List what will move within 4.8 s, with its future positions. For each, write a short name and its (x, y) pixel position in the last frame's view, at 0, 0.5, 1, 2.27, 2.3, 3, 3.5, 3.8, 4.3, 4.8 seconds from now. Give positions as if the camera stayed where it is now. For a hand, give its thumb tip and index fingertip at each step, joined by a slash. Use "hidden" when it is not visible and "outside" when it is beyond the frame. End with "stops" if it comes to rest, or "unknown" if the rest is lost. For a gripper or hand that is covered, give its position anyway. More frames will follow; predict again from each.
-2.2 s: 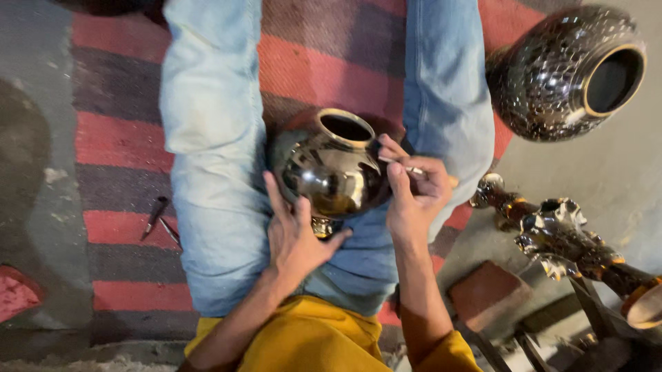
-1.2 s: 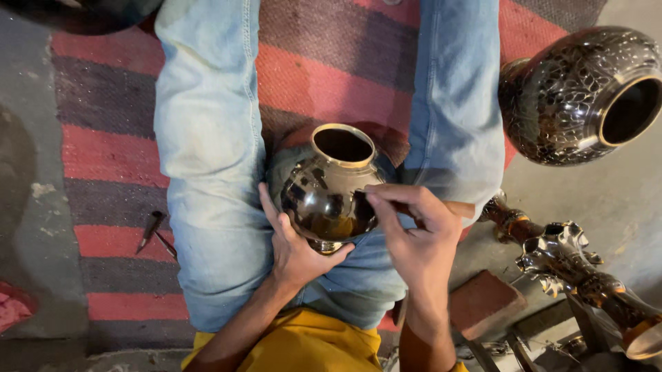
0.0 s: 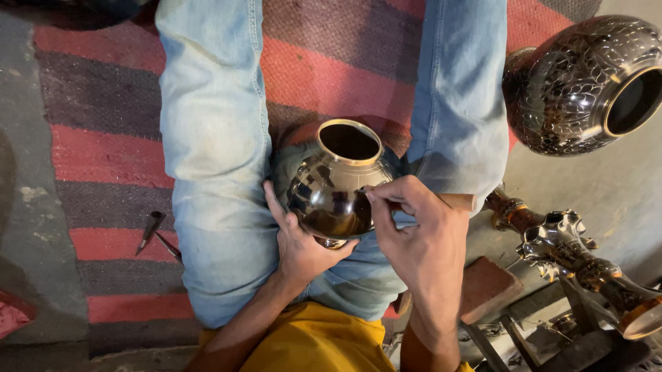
wooden-handled engraving tool: (419, 197) (422, 205) (422, 217) (409, 245) (409, 246) (427, 224) (421, 215) (420, 220) (421, 221) (416, 230)
left hand: (357, 237)/(283, 215) (358, 236)/(288, 196) (361, 235)/(287, 205) (362, 229)/(289, 189) (362, 229)/(289, 188) (359, 243)/(288, 175) (365, 262)/(286, 183) (363, 259)/(289, 180) stops
right hand: (374, 194)/(379, 191) (378, 202)/(383, 199) (377, 210)/(381, 205) (369, 223)/(372, 226) (369, 222)/(372, 225) (385, 203)/(394, 208) (377, 199)/(382, 201) (376, 198)/(383, 199) (379, 203)/(382, 203) (375, 211)/(375, 211)

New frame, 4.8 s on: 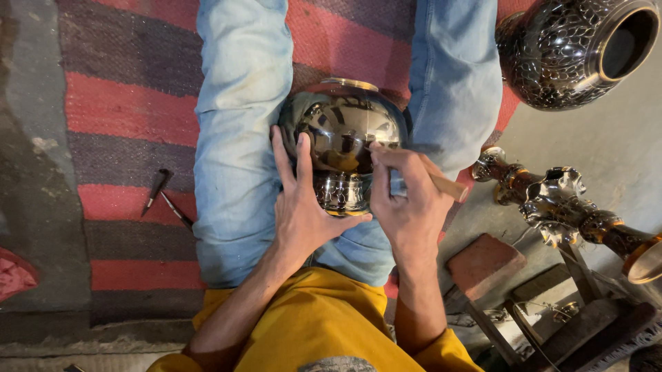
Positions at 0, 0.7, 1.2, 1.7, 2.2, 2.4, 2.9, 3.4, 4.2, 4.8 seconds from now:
wooden-handled engraving tool: (421, 172) (416, 182) (410, 189) (405, 190) (401, 192) (399, 193) (396, 197) (392, 200) (392, 200) (425, 165)
left hand: (369, 217)/(295, 130) (369, 215)/(297, 128) (367, 209)/(297, 125) (365, 209)/(297, 123) (363, 205)/(298, 122) (365, 203)/(298, 122) (364, 202)/(298, 121) (363, 200)/(298, 122) (361, 200)/(296, 128) (357, 202)/(294, 141)
right hand: (380, 157)/(381, 154) (376, 160)/(380, 160) (374, 163)/(376, 166) (373, 164)/(375, 170) (371, 166)/(374, 171) (372, 170)/(372, 172) (370, 169)/(372, 173) (365, 172)/(370, 177) (364, 181)/(365, 187) (399, 152)/(410, 154)

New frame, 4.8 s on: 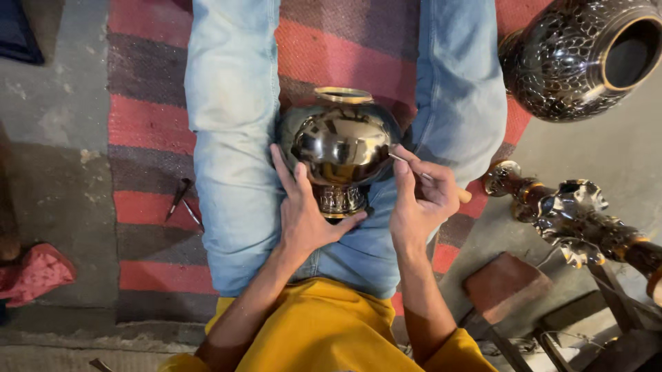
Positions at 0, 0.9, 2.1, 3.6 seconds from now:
glossy round dark metal vase with brass rim: (339, 148) (340, 150) (344, 158) (351, 157)
wooden-handled engraving tool: (429, 177) (436, 166) (427, 151) (423, 152)
left hand: (364, 213)/(301, 153) (362, 208)/(298, 158) (366, 217)/(303, 182) (370, 215)/(313, 182)
right hand: (404, 164)/(414, 166) (406, 158)/(417, 158) (383, 147)/(390, 143) (377, 151)/(382, 146)

